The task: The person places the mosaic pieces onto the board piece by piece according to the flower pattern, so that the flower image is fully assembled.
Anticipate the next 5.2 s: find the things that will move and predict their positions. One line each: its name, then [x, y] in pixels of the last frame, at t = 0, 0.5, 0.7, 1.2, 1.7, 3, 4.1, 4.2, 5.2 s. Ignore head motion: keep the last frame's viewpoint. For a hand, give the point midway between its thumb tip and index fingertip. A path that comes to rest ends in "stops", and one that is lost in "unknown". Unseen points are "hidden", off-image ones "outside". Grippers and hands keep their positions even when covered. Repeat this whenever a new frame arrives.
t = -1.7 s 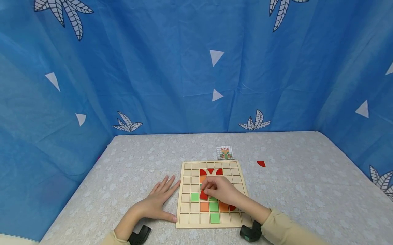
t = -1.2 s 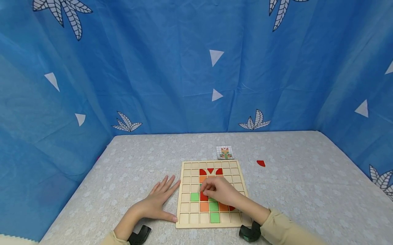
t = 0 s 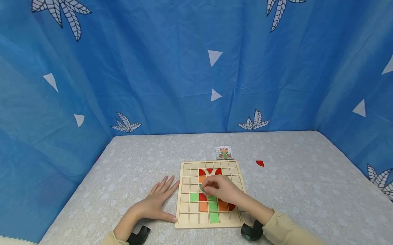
red quarter-circle mosaic piece: [260, 163] [260, 163] [260, 163] [260, 163] [260, 162] [260, 162] [228, 168] [225, 170] [195, 198]
right hand: [202, 191] [231, 169] [249, 158] [265, 160] [261, 163] [263, 161] [231, 168] [228, 169] [196, 199]

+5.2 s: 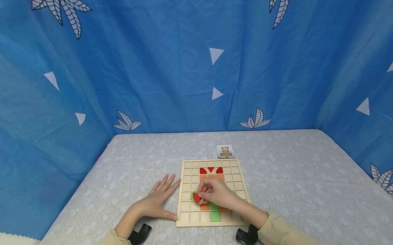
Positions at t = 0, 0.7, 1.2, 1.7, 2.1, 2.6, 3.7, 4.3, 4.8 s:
red quarter-circle mosaic piece: [196, 197] [195, 203] stops
right hand: [197, 197] [195, 202] [195, 203] [194, 202] [193, 203] [194, 196] [275, 189] [273, 190] [277, 188]

